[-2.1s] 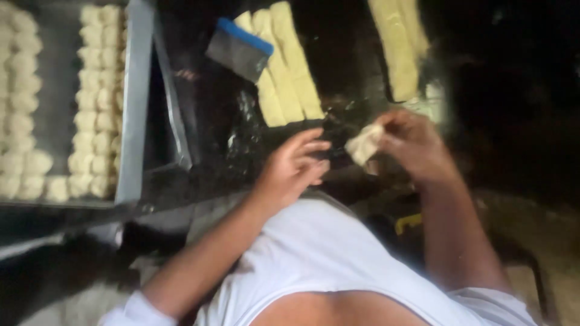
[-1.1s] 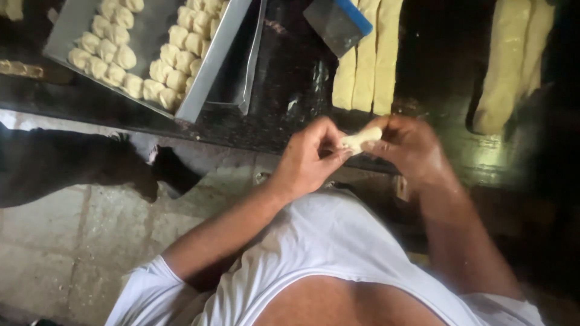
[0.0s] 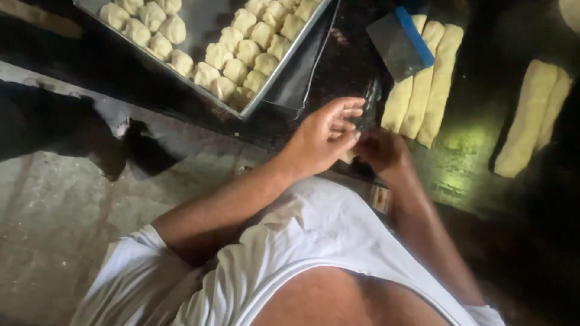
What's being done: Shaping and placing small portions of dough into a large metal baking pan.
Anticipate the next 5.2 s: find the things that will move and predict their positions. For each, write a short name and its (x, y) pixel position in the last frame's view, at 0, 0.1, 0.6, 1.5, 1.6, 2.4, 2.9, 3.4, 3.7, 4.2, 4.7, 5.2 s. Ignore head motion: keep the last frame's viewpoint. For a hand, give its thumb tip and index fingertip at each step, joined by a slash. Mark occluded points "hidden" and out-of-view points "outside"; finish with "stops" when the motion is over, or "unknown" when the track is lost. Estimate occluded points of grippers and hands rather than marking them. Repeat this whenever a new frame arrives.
long dough strip: (440, 85) (440, 85) (440, 85) (440, 85) (440, 85) (440, 85) (435, 99) (534, 211) (508, 196) (511, 196) (509, 193) (493, 179)
small dough piece: (349, 154) (346, 150) (327, 134) hidden hidden hidden (207, 30) stops
left hand: (356, 134)/(361, 101) (341, 126)/(347, 96) (115, 61)/(95, 32) (179, 49)/(179, 50) (185, 49)/(181, 43) (185, 30)/(193, 11) (378, 138)/(389, 112) (468, 187)/(471, 180) (463, 192)/(465, 176) (466, 181)/(464, 176) (449, 174)/(448, 165) (422, 167)/(425, 148)
right hand: (359, 145)/(359, 142) (362, 144)/(360, 137) (320, 133)/(314, 115) (282, 76)/(280, 69) (312, 103)/(312, 102) (412, 91)/(419, 75) (449, 95)/(465, 79) outside (532, 219)/(568, 208) (501, 212)/(524, 198) (461, 200)/(486, 183) (426, 184)/(441, 165)

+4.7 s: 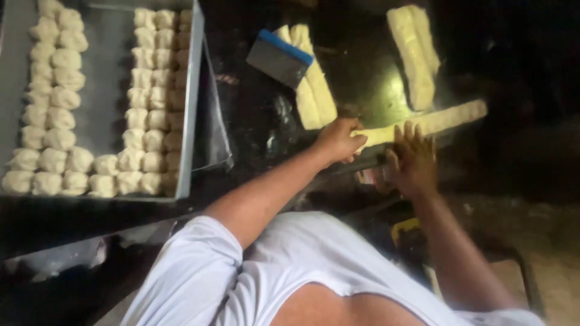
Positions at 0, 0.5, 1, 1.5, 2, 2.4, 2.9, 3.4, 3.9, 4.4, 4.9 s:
blue-handled dough scraper: (279, 59) (279, 59) (279, 59) (279, 59) (328, 76) (369, 135) (431, 116) (483, 93) (484, 48) (355, 81) (355, 81)
long dough strip: (419, 125) (392, 125) (379, 134) (351, 135) (356, 132) (369, 131) hidden hidden hidden hidden hidden
small dough piece: hidden hidden hidden hidden hidden (320, 156) (320, 156) (320, 156) (323, 157) (340, 157) (307, 150)
left hand: (365, 139)/(363, 130) (342, 147)/(334, 130) (315, 152)/(310, 152) (298, 166)/(299, 153) (303, 163)/(301, 158) (296, 161)/(300, 145) (302, 157)/(303, 143) (313, 152)/(312, 141) (330, 160)/(322, 158) (349, 158)/(338, 147) (328, 151)/(326, 143)
right hand: (390, 152)/(399, 127) (354, 159)/(355, 136) (330, 173)/(327, 152) (296, 79)/(297, 51) (331, 80)/(343, 54) (377, 131)/(387, 130) (447, 121)/(460, 113) (503, 95)/(511, 89) (480, 56)/(482, 52) (368, 142)/(359, 130) (386, 138)/(380, 129)

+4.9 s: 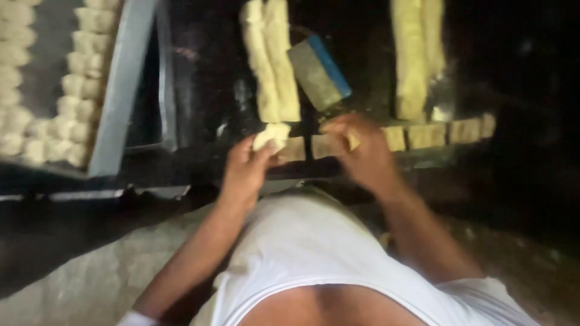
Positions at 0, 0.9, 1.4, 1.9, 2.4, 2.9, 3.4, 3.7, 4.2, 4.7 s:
small dough piece: (271, 138) (227, 118) (246, 130) (255, 137) (286, 140) (262, 143) (174, 158) outside (62, 105) (62, 105)
left hand: (273, 143)/(278, 134) (211, 128)/(208, 119) (230, 138)/(239, 132) (239, 136)/(249, 135) (258, 155)/(247, 145) (252, 145)/(263, 138) (146, 173)/(123, 128) (26, 203)/outside (16, 203)/outside (28, 204)/outside
right hand: (339, 142)/(331, 131) (253, 143)/(252, 131) (243, 135)/(244, 122) (256, 154)/(247, 141) (283, 146)/(280, 133) (270, 159)/(262, 153) (178, 155)/(167, 145) outside (44, 81)/(52, 72) (65, 91)/(72, 84)

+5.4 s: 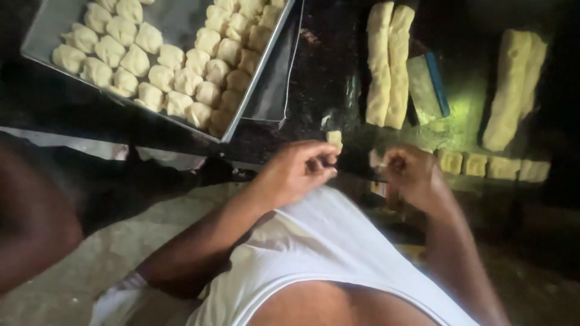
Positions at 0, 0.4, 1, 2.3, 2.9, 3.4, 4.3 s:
small dough piece: (378, 159) (324, 125) (351, 134) (363, 139) (304, 129) (181, 39) (181, 39)
left hand: (333, 176)/(338, 155) (332, 132)/(332, 129) (358, 149)/(358, 138) (369, 155)/(377, 136) (284, 143)/(272, 99) (169, 149)/(156, 136) (195, 147)/(185, 134)
right hand: (382, 165)/(385, 162) (345, 152)/(348, 139) (372, 143)/(372, 136) (377, 164)/(384, 154) (303, 133)/(295, 118) (194, 5)/(193, 5) outside

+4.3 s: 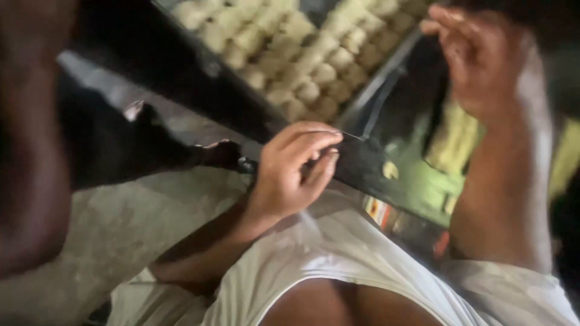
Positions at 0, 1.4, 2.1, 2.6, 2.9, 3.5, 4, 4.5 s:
small dough piece: hidden (435, 192) (462, 206) (455, 198) (430, 184) (419, 156) (392, 154) hidden
left hand: (334, 152)/(336, 138) (447, 210)/(441, 197) (462, 222)/(452, 215) (453, 202)/(457, 193) (436, 186)/(439, 180) (423, 165)/(428, 162) (389, 165)/(384, 106) (298, 166)/(294, 143)
right hand: (451, 33)/(429, 21) (441, 192)/(446, 174) (466, 204)/(468, 192) (456, 226)/(476, 213) (443, 232)/(439, 226) (423, 190)/(441, 188) (411, 158)/(410, 142) outside

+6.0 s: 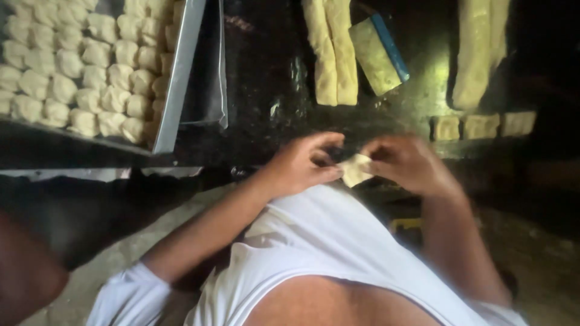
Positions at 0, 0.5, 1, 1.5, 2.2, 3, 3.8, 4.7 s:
small dough piece: (355, 169) (254, 114) (271, 122) (291, 122) (330, 122) hidden hidden hidden
left hand: (339, 171)/(342, 138) (253, 124)/(255, 112) (268, 139)/(268, 125) (272, 117)/(289, 120) (323, 144)/(329, 134) (209, 106)/(194, 77) (155, 229)/(145, 194) (102, 210)/(80, 198)
right hand: (368, 163)/(368, 152) (310, 163)/(308, 155) (272, 142)/(273, 138) (289, 152)/(289, 124) (321, 124)/(333, 113) (317, 121)/(316, 109) unknown

